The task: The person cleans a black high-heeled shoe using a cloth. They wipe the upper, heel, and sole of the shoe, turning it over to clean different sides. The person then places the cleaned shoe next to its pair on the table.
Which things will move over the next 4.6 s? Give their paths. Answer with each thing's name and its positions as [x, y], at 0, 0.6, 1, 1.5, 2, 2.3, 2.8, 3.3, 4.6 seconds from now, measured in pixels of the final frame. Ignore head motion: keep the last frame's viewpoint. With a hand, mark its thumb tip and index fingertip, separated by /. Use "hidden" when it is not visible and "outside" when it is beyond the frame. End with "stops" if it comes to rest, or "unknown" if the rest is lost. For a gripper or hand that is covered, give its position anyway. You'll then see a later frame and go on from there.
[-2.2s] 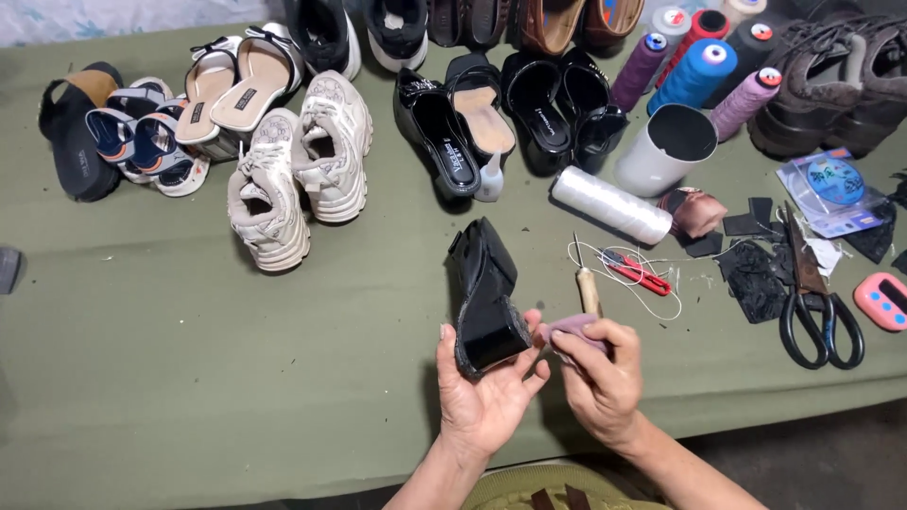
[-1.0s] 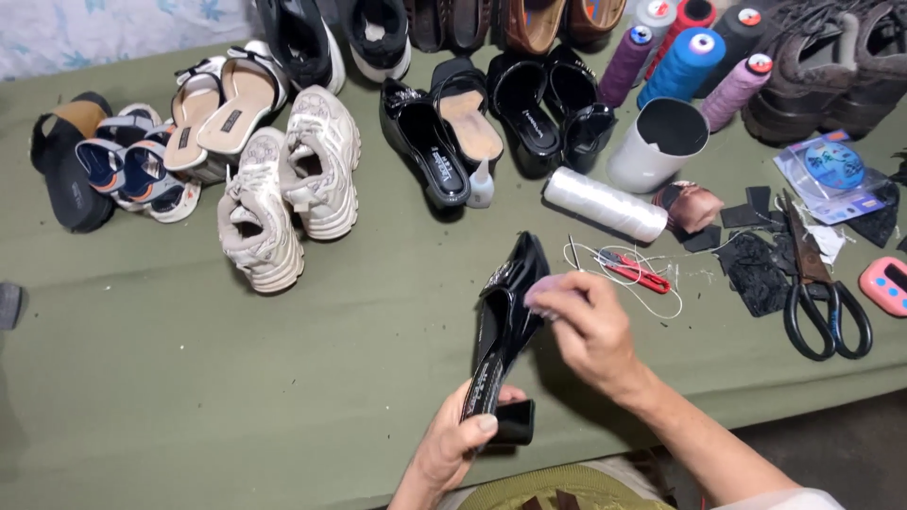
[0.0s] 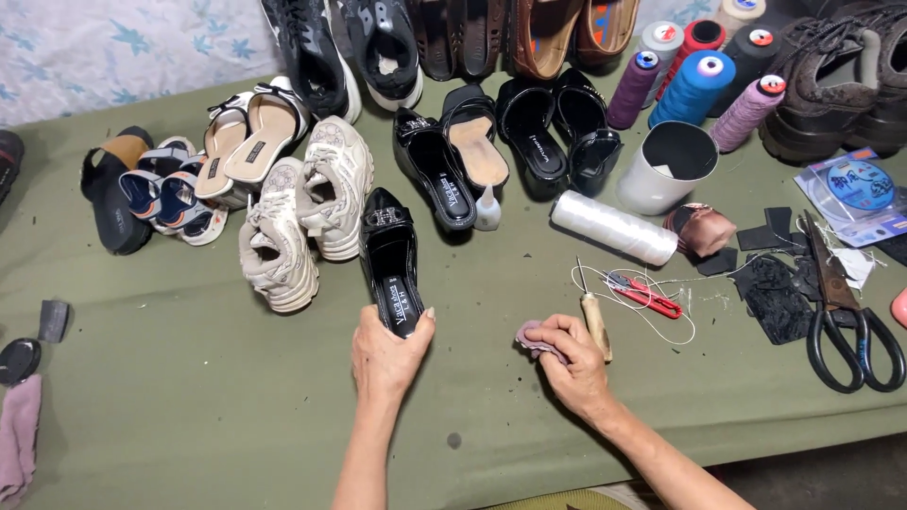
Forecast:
black patent high-heeled mule: [432, 173] [432, 173] [432, 173] [425, 170] [433, 268] [460, 331] [480, 310] [481, 312] [490, 341]
mauve cleaning cloth: [536, 339] [533, 337] [530, 340] [527, 341] [511, 257] [491, 238] [514, 235] [514, 274] [500, 253]
small white glue bottle: [488, 210] [488, 210] [488, 210] [488, 210] [488, 210] [486, 206] [520, 199] stops
left hand: [429, 316]/[392, 322] [419, 299]/[366, 283] [483, 232]/[452, 190] [464, 227]/[438, 199] [459, 353]/[413, 326] [481, 417]/[440, 385] [498, 386]/[467, 361] [497, 389]/[469, 348] [508, 427]/[483, 391]
right hand: [544, 343]/[526, 329] [551, 347]/[525, 337] [546, 350]/[525, 336] [548, 352]/[521, 339] [508, 229]/[523, 240] [476, 221]/[492, 208] [510, 213]/[531, 214] [507, 288]/[512, 274] [529, 267]/[496, 249]

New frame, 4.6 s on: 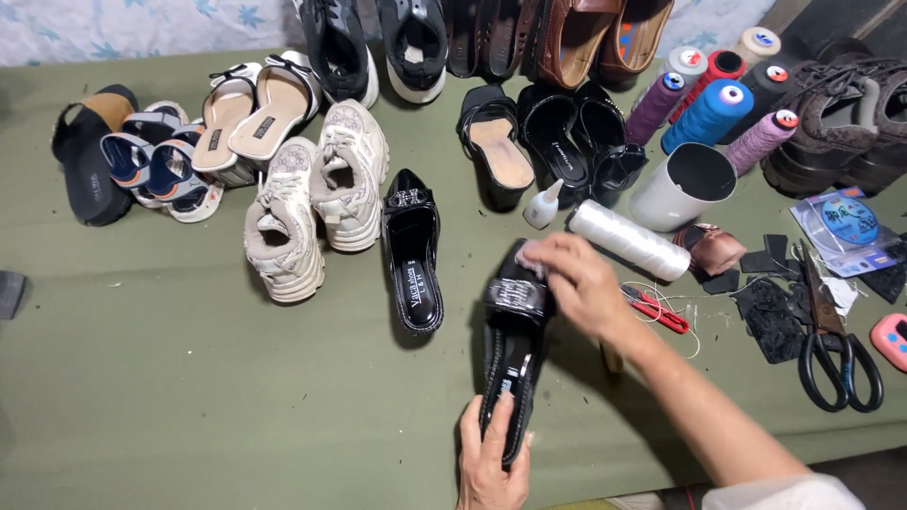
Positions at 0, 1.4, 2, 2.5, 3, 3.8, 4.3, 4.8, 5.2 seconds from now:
black patent high-heeled mule: [514, 347] [523, 342] [530, 329] [524, 334] [528, 341] [521, 330] [513, 350] [513, 342] [518, 340]
mauve cleaning cloth: [531, 258] [535, 357] hidden hidden hidden [509, 401] [509, 254] [547, 271] [559, 320]
left hand: [527, 437]/[507, 399] [516, 420]/[519, 398] [510, 436]/[538, 411] [510, 429]/[546, 415] [512, 431]/[547, 416] [524, 427]/[514, 412] [511, 424]/[496, 394] [518, 417]/[485, 382] [529, 410]/[489, 377]
right hand: [560, 275]/[529, 254] [554, 365]/[535, 359] [534, 401]/[512, 406] [533, 338]/[503, 336] [524, 342]/[503, 345] [524, 396]/[509, 401] [523, 253]/[504, 250] [561, 265]/[539, 262] [574, 323]/[553, 315]

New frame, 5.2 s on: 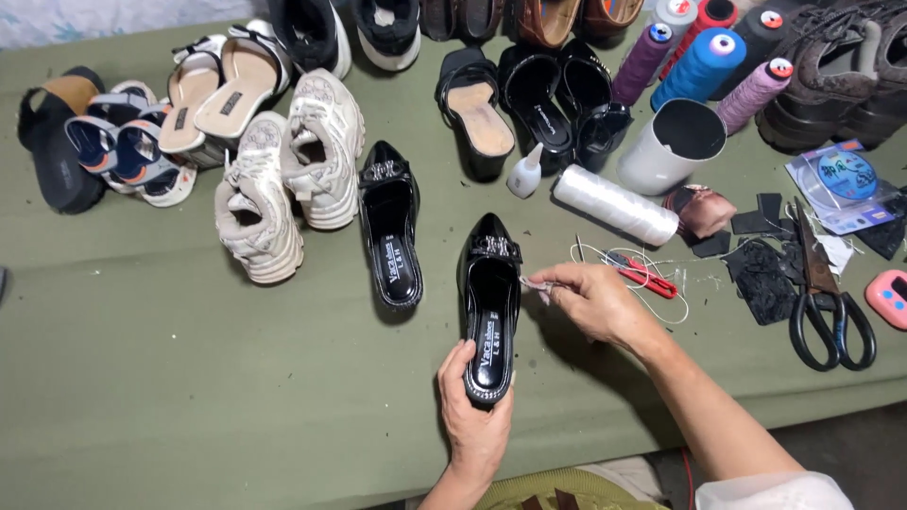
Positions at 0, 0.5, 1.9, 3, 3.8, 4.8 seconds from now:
black patent high-heeled mule: [490, 309] [493, 305] [495, 286] [485, 281] [488, 285] [463, 290]
mauve cleaning cloth: [539, 288] [494, 352] [492, 391] [543, 331] [538, 328] [567, 284]
left hand: [509, 378]/[467, 347] [510, 379]/[469, 345] [487, 358]/[474, 326] [469, 339]/[467, 306] [456, 333]/[470, 307] [426, 333]/[454, 325]
right hand: [554, 290]/[533, 283] [506, 354]/[488, 355] [515, 395]/[483, 393] [558, 341]/[530, 325] [562, 338]/[537, 331] [580, 293]/[557, 277]

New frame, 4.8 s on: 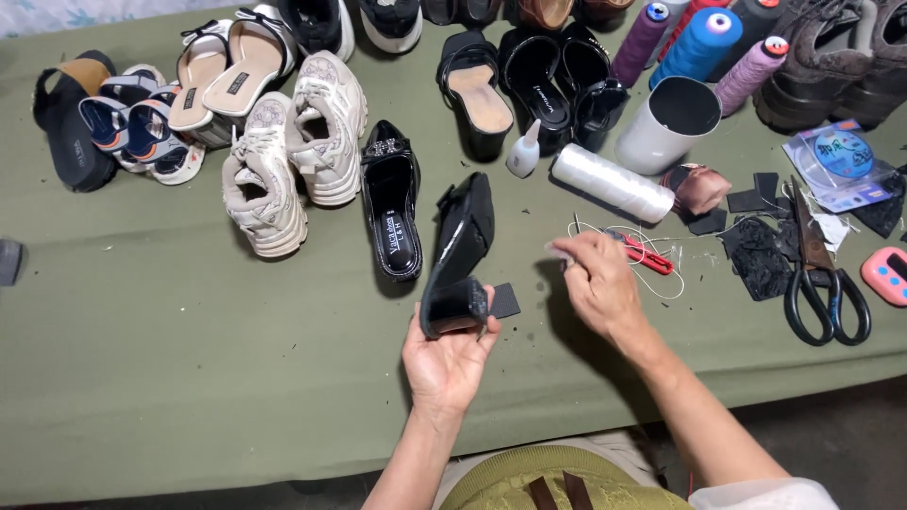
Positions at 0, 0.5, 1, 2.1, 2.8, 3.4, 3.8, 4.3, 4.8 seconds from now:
black patent high-heeled mule: [391, 204] [391, 204] [391, 204] [391, 204] [391, 204] [389, 201] [393, 171] [392, 142] [410, 144]
black patent high-heeled mule: [458, 258] [455, 258] [481, 259] [479, 254] [464, 215] [455, 176] [453, 169] [446, 141] [462, 149]
mauve cleaning cloth: [560, 254] [593, 272] stops
small black square heel pad: [505, 300] [495, 306] [523, 297] [491, 301] hidden hidden hidden hidden hidden
left hand: [422, 299]/[449, 291] [386, 308]/[445, 291] [436, 308]/[467, 289] [443, 307]/[475, 292] [503, 302]/[485, 250] [426, 273]/[374, 229] [433, 238]/[389, 200] [427, 213]/[388, 173] [399, 284]/[397, 278]
right hand: [573, 262]/[550, 247] [494, 316]/[489, 300] [535, 295]/[524, 294] [495, 327]/[497, 301] [493, 279]/[488, 263] [467, 222]/[466, 223] [462, 217]/[463, 215] [446, 191]/[451, 190] [502, 353]/[500, 355]

